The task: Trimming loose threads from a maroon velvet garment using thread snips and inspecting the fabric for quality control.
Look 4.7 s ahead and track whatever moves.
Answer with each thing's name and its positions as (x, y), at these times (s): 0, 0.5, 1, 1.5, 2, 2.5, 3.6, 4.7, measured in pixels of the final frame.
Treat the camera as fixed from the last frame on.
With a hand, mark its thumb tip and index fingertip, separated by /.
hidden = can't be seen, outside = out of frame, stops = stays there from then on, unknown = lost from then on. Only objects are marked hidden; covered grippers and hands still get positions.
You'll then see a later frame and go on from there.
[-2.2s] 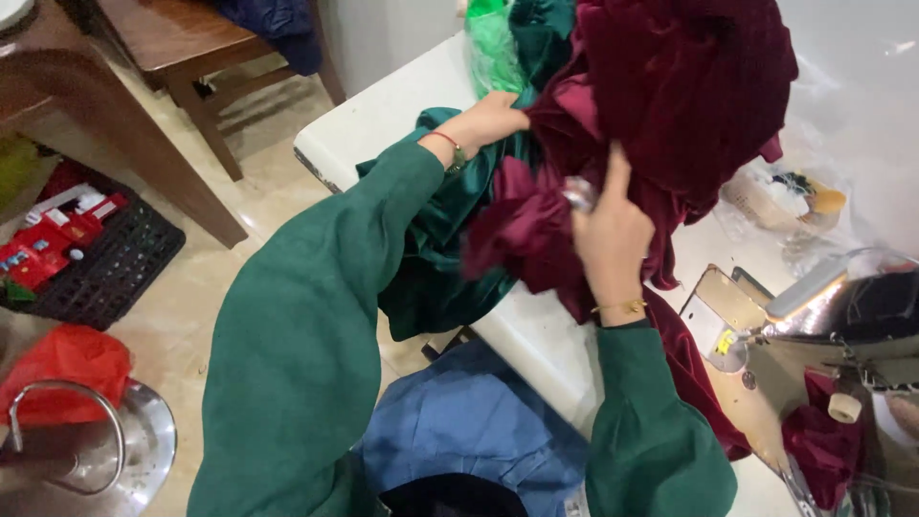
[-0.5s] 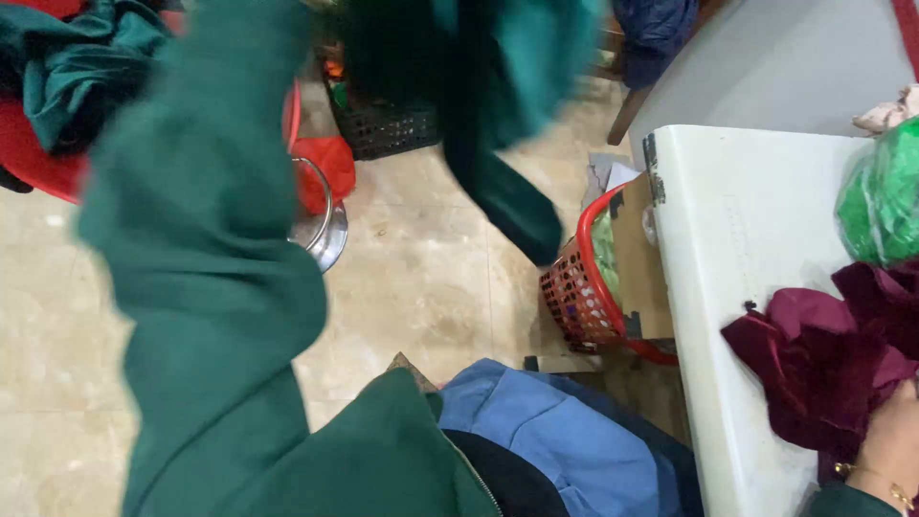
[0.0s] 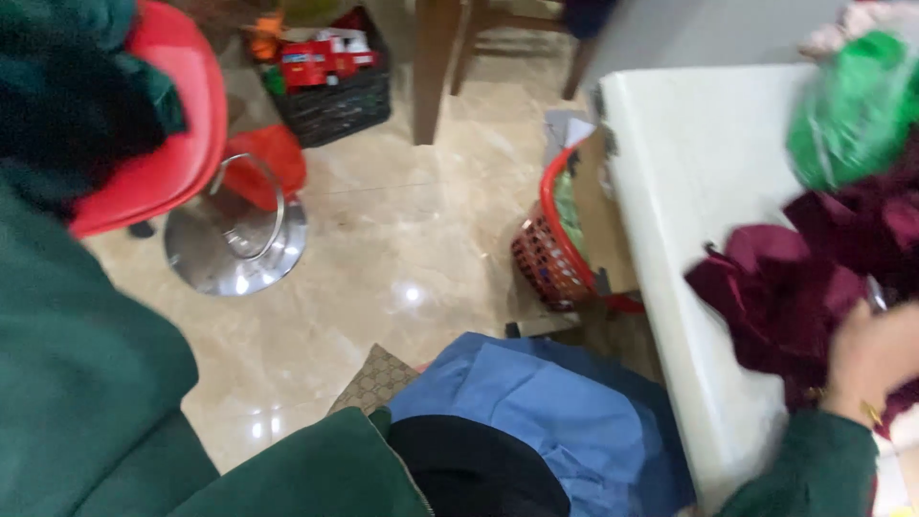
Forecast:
maroon velvet garment: (833, 287) (833, 287) (886, 341) (871, 357) (857, 362) (868, 353) (888, 354) (849, 338)
metal thread snips: (876, 296) (875, 315) (820, 504) (700, 427) (694, 392) (675, 348) (704, 375) (791, 364)
right hand: (866, 303)/(883, 322) (860, 316)/(891, 314) (795, 493)/(834, 437) (680, 420)/(694, 399) (675, 388)/(695, 376) (664, 354)/(680, 349) (700, 370)/(694, 377) (791, 372)/(802, 366)

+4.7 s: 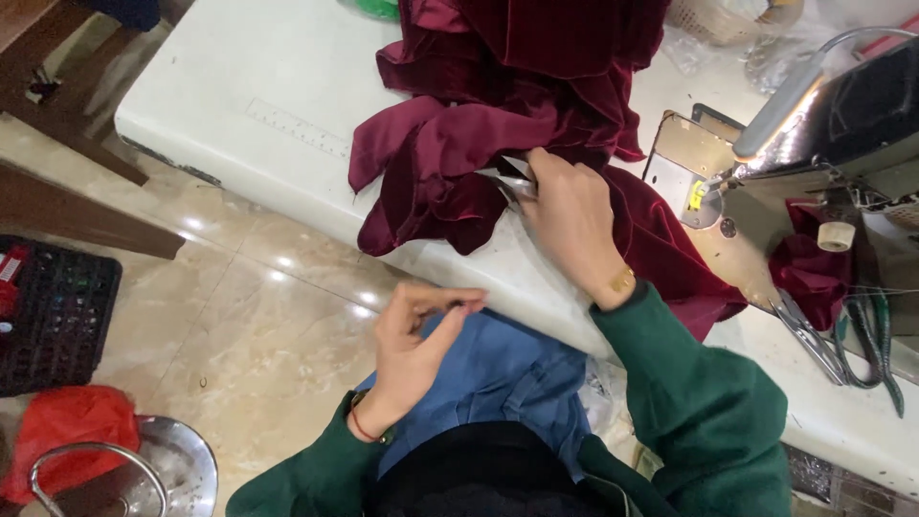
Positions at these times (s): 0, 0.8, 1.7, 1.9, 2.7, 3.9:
maroon velvet garment: (524, 122) (549, 82) (532, 122) (533, 120) (545, 110) (536, 104)
metal thread snips: (517, 181) hidden (520, 222) (511, 221) (508, 219) (418, 226)
left hand: (460, 308)/(447, 313) (445, 140)/(475, 127) (505, 237)/(506, 251) (505, 237)/(503, 255) (479, 236)/(486, 267) (309, 199)/(323, 206)
right hand: (523, 187)/(524, 175) (701, 90)/(692, 101) (518, 233)/(533, 221) (509, 229)/(525, 228) (500, 229)/(525, 237) (405, 240)/(418, 222)

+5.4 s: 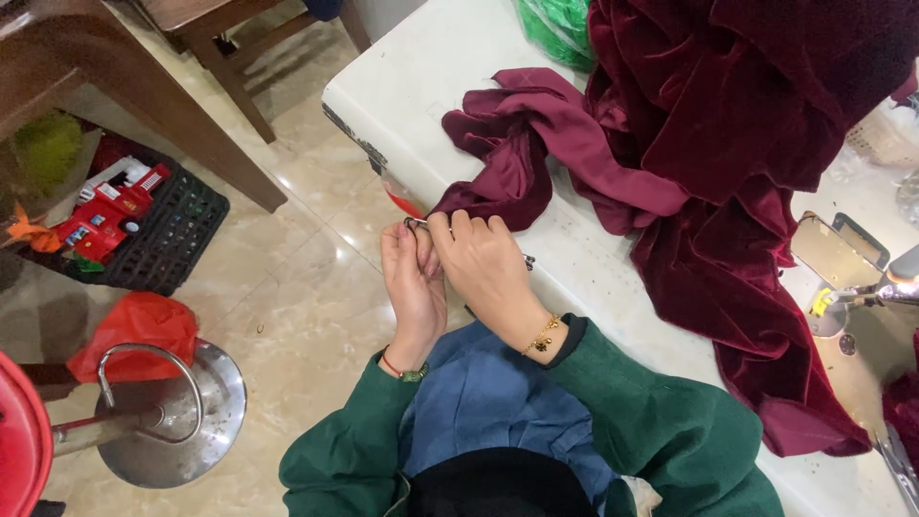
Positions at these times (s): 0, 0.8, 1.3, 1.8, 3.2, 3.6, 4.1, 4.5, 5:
maroon velvet garment: (689, 180) (696, 180) (739, 155) (739, 155) (739, 155) (739, 155) (739, 155) (791, 192) (761, 223)
metal thread snips: (421, 224) (401, 247) (572, 328) (742, 460) outside outside outside outside (788, 467)
round plastic basket of scraps: (890, 126) (890, 126) (890, 126) (890, 126) outside (908, 504) outside outside outside
left hand: (400, 227)/(411, 235) (384, 252)/(394, 262) (600, 230)/(593, 240) outside outside/(906, 148) (829, 499)/(808, 502) (909, 436)/(918, 448) (771, 381)/(845, 381) (700, 349)/(702, 340)
right hand: (448, 233)/(448, 234) (429, 247)/(425, 243) (575, 333)/(591, 338) (741, 460)/(749, 452) outside outside outside outside (752, 430)/(772, 452)

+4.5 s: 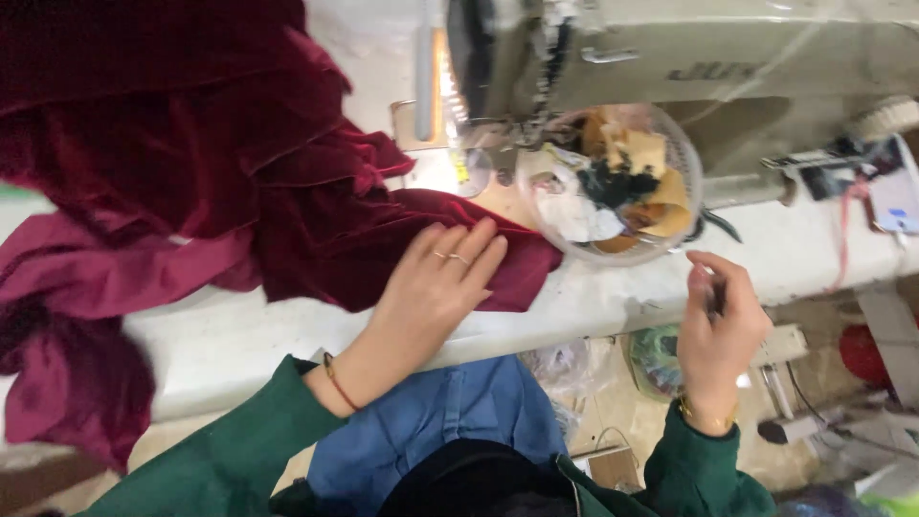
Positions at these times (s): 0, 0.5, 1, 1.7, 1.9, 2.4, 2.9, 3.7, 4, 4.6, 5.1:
maroon velvet garment: (244, 194) (254, 240) (254, 228) (205, 272) (227, 258) (238, 268) (223, 263) (19, 351) (210, 258) (225, 252) (191, 277)
metal thread snips: (715, 294) (525, 330) (470, 322) (541, 286) (531, 280) (469, 359) (388, 366) (466, 302) (449, 307) (435, 330) (449, 338)
left hand: (474, 273)/(495, 237) (372, 337)/(368, 328) (191, 214)/(168, 199) (27, 297)/outside (75, 395)/outside (288, 501)/(288, 486) (153, 235)/(15, 187) outside (248, 387)/(248, 378) (46, 242)/(47, 236) (255, 346)/(261, 328)
right hand: (701, 268)/(692, 259) (487, 328)/(511, 329) (463, 329)/(459, 308) (520, 270)/(522, 267) (505, 270)/(505, 245) (443, 355)/(425, 318) (372, 373)/(346, 334) (443, 295)/(428, 254) (419, 301)/(404, 269) (409, 334)/(393, 303) (437, 333)/(412, 313)

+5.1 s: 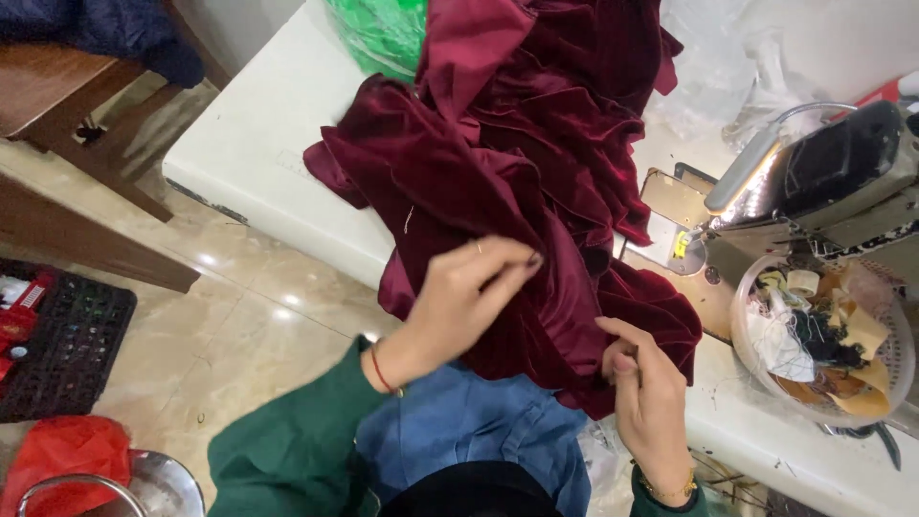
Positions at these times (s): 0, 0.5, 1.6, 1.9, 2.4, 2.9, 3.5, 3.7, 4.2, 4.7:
maroon velvet garment: (517, 194) (516, 206) (533, 206) (533, 206) (504, 210) (510, 216) (503, 215) (504, 214) stops
metal thread snips: (626, 359) (556, 316) (837, 391) (914, 389) (853, 389) (618, 348) (521, 313) (515, 312) (604, 371) outside
left hand: (528, 265)/(537, 256) (519, 294)/(517, 304) (575, 309)/(582, 301) (413, 118)/(389, 96) (367, 91)/(371, 90) (523, 302)/(519, 304) (518, 332)/(517, 334) (518, 333)/(518, 333) (541, 342)/(541, 340) (552, 306)/(548, 283)
right hand: (623, 348)/(600, 322) (541, 324)/(559, 316) (802, 340)/(795, 342) (900, 358)/(903, 360) (846, 347)/(830, 355) (589, 348)/(609, 313) (521, 308)/(524, 294) (523, 302)/(521, 292) (545, 344)/(564, 309) outside/(912, 331)

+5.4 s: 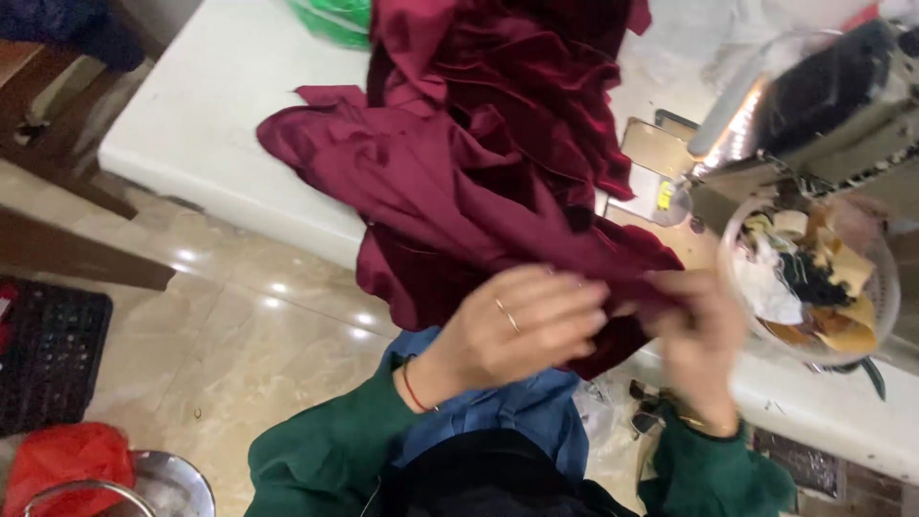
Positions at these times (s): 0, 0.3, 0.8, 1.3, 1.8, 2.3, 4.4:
maroon velvet garment: (488, 187) (515, 198) (505, 199) (494, 187) (489, 181) (489, 186) (492, 173)
metal thread snips: (836, 321) (807, 321) (779, 315) (641, 294) (566, 298) (507, 262) (604, 332)
left hand: (585, 334)/(588, 311) (425, 222)/(409, 167) (443, 230)/(425, 169) (422, 201)/(415, 195) (474, 237)/(475, 265) (492, 267)/(480, 288) (558, 287)/(558, 282)
right hand: (663, 301)/(641, 288) (905, 287)/(870, 287) (849, 270)/(867, 261) (601, 277)/(599, 234) (535, 302)/(539, 265) (500, 270)/(514, 265) (567, 316)/(574, 263)

